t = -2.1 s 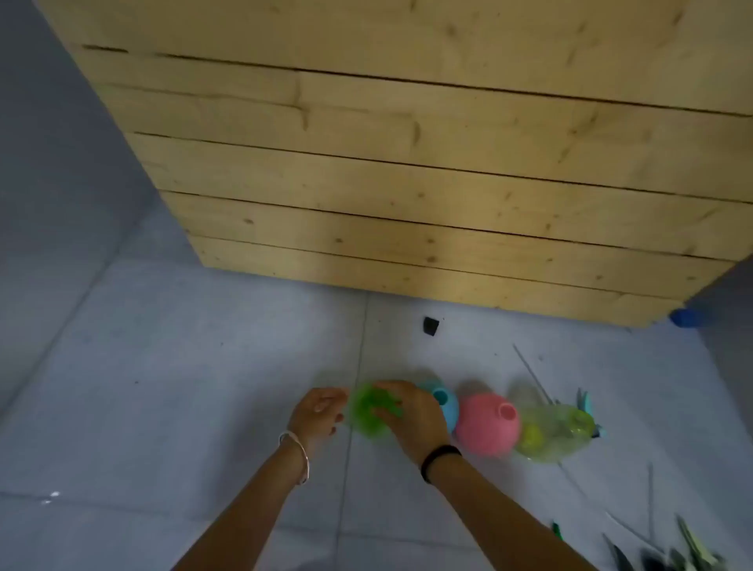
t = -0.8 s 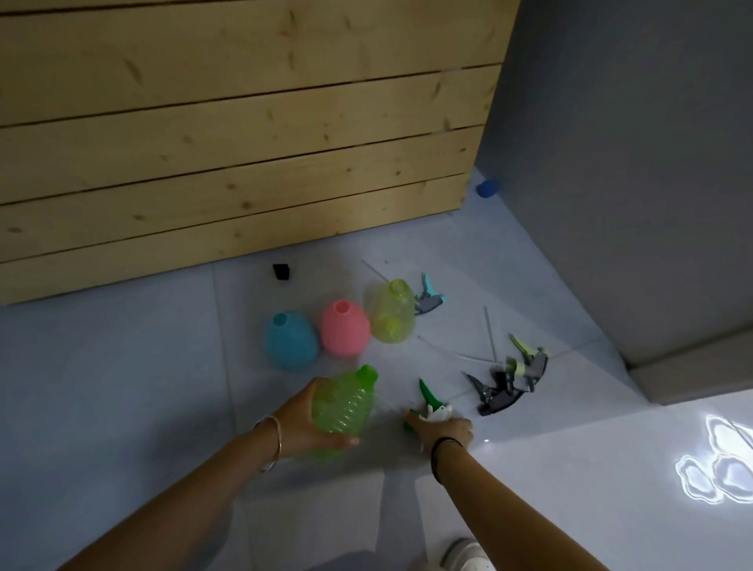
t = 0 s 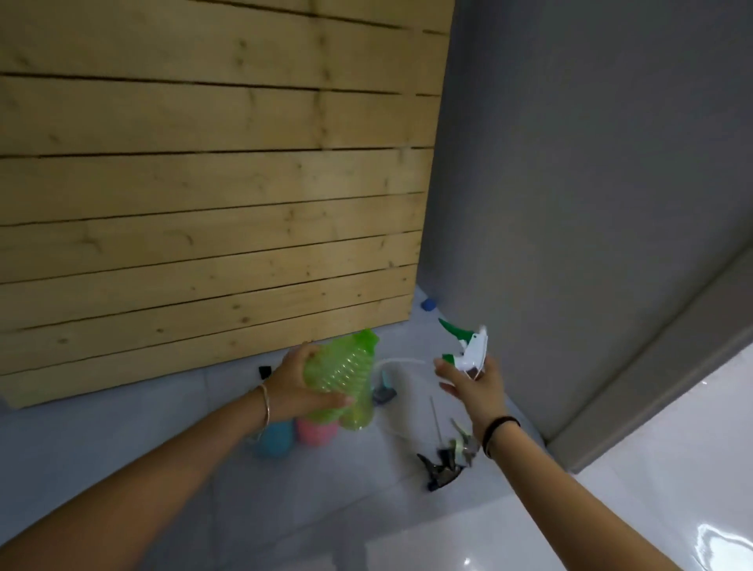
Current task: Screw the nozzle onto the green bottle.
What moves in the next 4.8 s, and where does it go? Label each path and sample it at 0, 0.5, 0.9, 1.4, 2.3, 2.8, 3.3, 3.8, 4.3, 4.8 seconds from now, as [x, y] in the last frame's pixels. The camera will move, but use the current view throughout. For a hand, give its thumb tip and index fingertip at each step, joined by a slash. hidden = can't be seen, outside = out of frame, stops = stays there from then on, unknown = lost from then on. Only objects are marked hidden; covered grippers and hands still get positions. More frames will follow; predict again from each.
green ribbed bottle: [338, 371] [316, 348] [326, 350] [357, 364] [354, 336] [357, 341] [358, 338] [357, 344] [360, 338] [356, 329]
white and green spray nozzle: [469, 350] [540, 272] [495, 286] [440, 293] [458, 284] [450, 288] [455, 292] [451, 290] [457, 291] [458, 282]
left hand: [349, 403]/[330, 357] [335, 383]/[299, 325] [344, 391]/[312, 325] [370, 405]/[351, 324] [332, 294]/[346, 308] [319, 299]/[332, 312] [342, 320]/[329, 303] [329, 305]/[353, 320] [338, 308]/[329, 299] [335, 312]/[333, 306]
right hand: [439, 363]/[460, 347] [492, 276]/[525, 258] [450, 301]/[484, 274] [401, 325]/[413, 288] [418, 304]/[422, 287] [413, 308]/[414, 311] [417, 305]/[419, 306] [411, 308]/[414, 308] [413, 304]/[417, 304] [419, 292]/[413, 288]

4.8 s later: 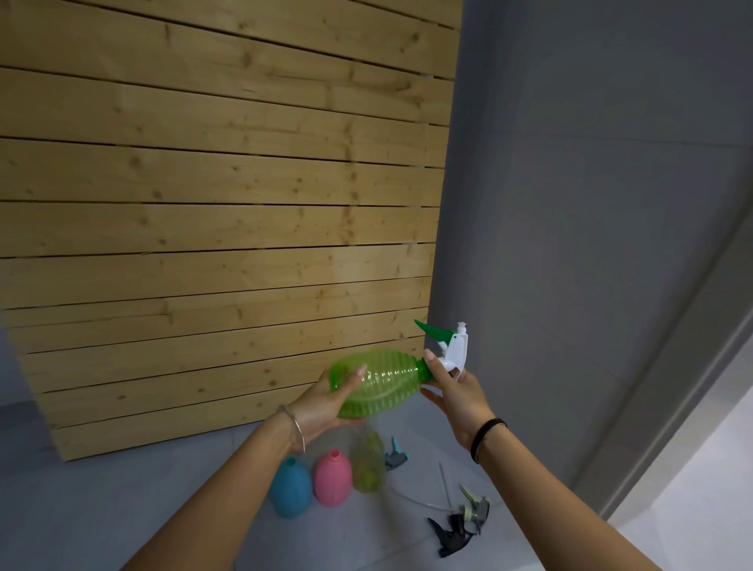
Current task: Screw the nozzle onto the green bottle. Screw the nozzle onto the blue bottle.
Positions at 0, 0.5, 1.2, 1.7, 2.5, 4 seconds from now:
green ribbed bottle: [379, 381] [381, 389] [374, 392] [359, 381] [255, 427] [259, 513]
white and green spray nozzle: [453, 347] [458, 356] [444, 348] [433, 345] [269, 380] [247, 458]
left hand: [366, 367]/[361, 365] [372, 367]/[366, 369] [354, 353]/[373, 383] [334, 350]/[349, 361] [226, 369]/[242, 376] [250, 442]/[258, 449]
right hand: [425, 354]/[421, 351] [424, 354]/[429, 360] [413, 360]/[419, 353] [400, 359]/[406, 356] [265, 371]/[255, 386] [290, 465]/[291, 458]

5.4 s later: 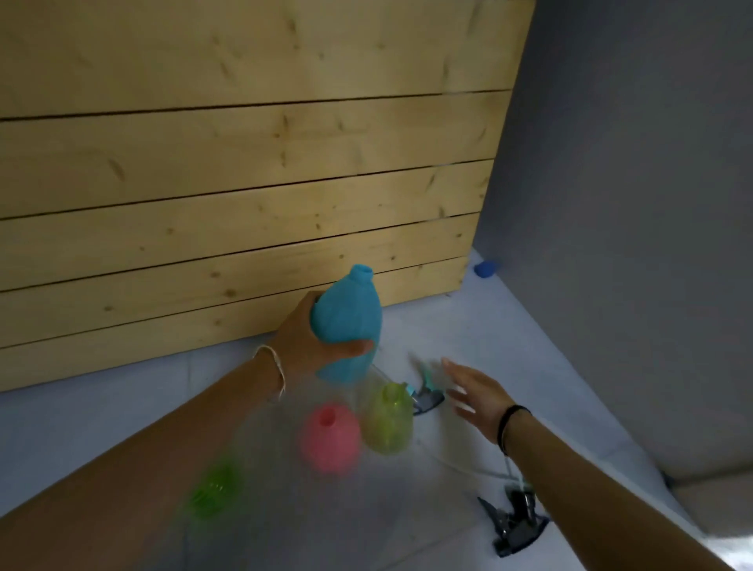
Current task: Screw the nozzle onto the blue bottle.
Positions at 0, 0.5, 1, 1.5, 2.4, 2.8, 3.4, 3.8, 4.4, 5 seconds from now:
blue bottle: [347, 324] [357, 340] [356, 323] [398, 288] hidden hidden hidden hidden hidden hidden
gray and blue spray nozzle: [425, 397] [428, 394] [452, 399] [562, 273] hidden hidden hidden hidden hidden hidden
left hand: [373, 348]/[342, 296] [371, 360]/[349, 315] [375, 340]/[339, 298] [438, 332]/[373, 248] outside/[184, 357] unknown
right hand: [440, 363]/[440, 369] [411, 403]/[429, 390] [446, 395]/[461, 398] [538, 278]/[550, 267] unknown

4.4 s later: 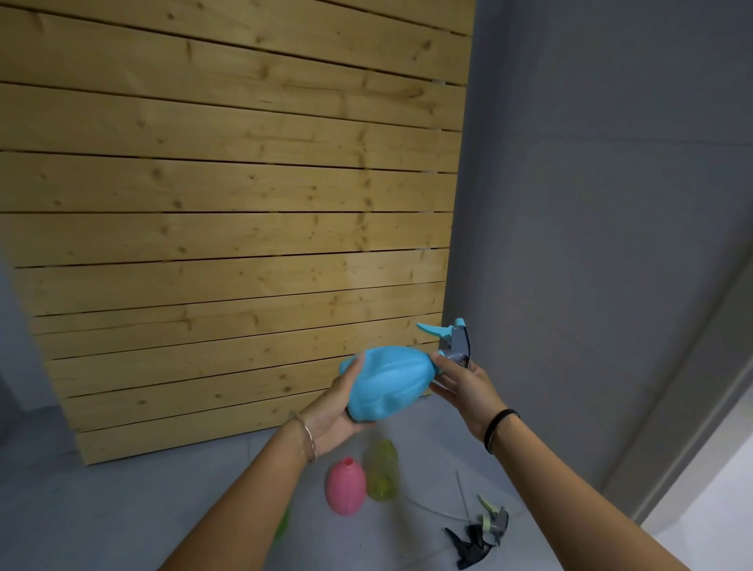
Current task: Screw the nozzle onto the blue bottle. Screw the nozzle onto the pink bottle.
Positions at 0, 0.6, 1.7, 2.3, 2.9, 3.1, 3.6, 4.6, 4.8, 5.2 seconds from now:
blue bottle: [388, 381] [393, 378] [384, 391] [351, 367] [295, 387] [300, 418] [306, 485] [309, 505] stops
gray and blue spray nozzle: [453, 341] [461, 339] [444, 339] [420, 329] [337, 337] [317, 370] [306, 444] [307, 462] stops
left hand: [367, 352]/[386, 362] [375, 372]/[380, 369] [355, 354]/[379, 381] [326, 347]/[321, 339] [251, 366]/[281, 384] [243, 399]/[252, 422] [266, 447]/[249, 470] [266, 457]/[258, 483] [265, 455]/[255, 481] [274, 459]/[251, 477]
right hand: [430, 355]/[434, 360] [435, 353]/[434, 353] [422, 355]/[418, 352] [393, 341]/[392, 338] [341, 324]/[322, 338] [310, 365]/[304, 380] [299, 445]/[302, 461] [296, 462]/[300, 469] [314, 442]/[319, 444] [344, 468]/[344, 460]

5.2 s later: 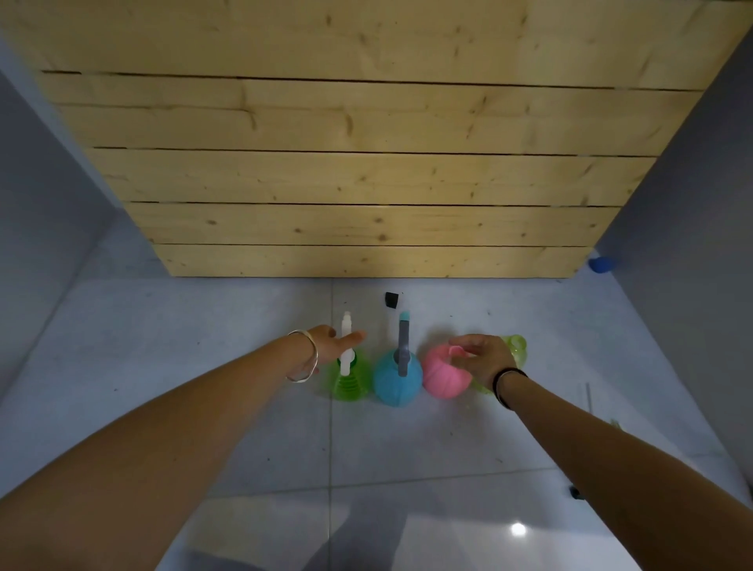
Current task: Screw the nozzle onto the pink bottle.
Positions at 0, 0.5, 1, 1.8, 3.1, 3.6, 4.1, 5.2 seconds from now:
pink bottle: [445, 371] [477, 364] [625, 399] [563, 435] [541, 436] [588, 385] [645, 379] [647, 409]
black spray nozzle: [576, 492] [576, 492] [576, 492] [592, 480] [584, 498] [731, 448] outside outside
left hand: [363, 330]/[334, 337] [421, 281]/[380, 256] [635, 449]/[611, 352] [587, 479]/[563, 410] [565, 475]/[540, 403] [613, 427]/[572, 354] [689, 469]/[613, 323] [689, 497]/[627, 335]
right hand: [451, 358]/[450, 346] [498, 334]/[500, 326] [728, 373]/[725, 358] [606, 468]/[608, 485] [571, 498]/[593, 494] [701, 445]/[729, 460] outside outside

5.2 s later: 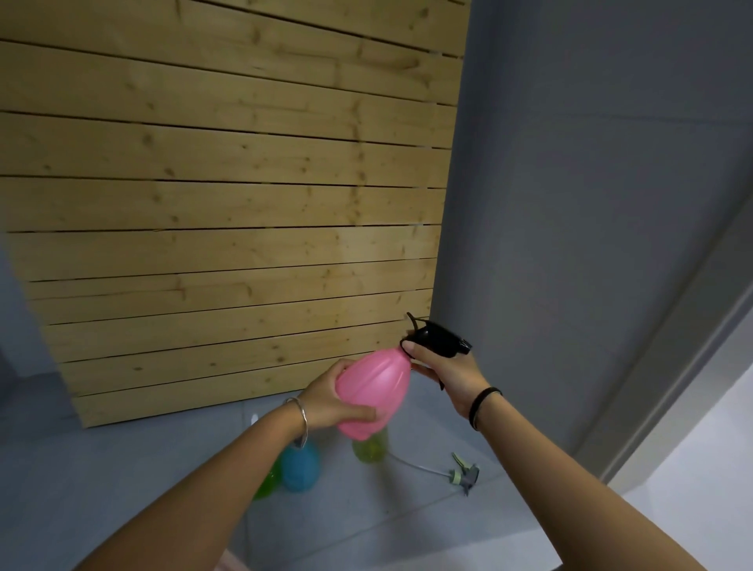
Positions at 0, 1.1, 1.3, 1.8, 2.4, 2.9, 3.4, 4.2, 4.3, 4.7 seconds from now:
pink bottle: [373, 390] [383, 365] [383, 361] [388, 367] [386, 369] [386, 359] [383, 356] [337, 377] [335, 382] [342, 420]
black spray nozzle: [437, 340] [459, 334] [463, 335] [461, 334] [456, 329] [459, 320] [456, 317] [369, 333] [362, 334] [348, 388]
left hand: [381, 412]/[364, 364] [364, 343]/[371, 358] [377, 347]/[367, 348] [367, 345]/[367, 356] [368, 342]/[376, 370] [392, 362]/[381, 352] [393, 370]/[369, 344] [353, 402]/[333, 348] [349, 405]/[331, 355] [298, 389]/[283, 384]
right hand: [403, 347]/[409, 334] [424, 331]/[420, 336] [427, 331]/[423, 337] [427, 331]/[421, 336] [423, 329]/[417, 331] [424, 320]/[420, 322] [420, 319]/[418, 321] [372, 304]/[364, 318] [360, 315]/[355, 326] [340, 384]/[343, 377]

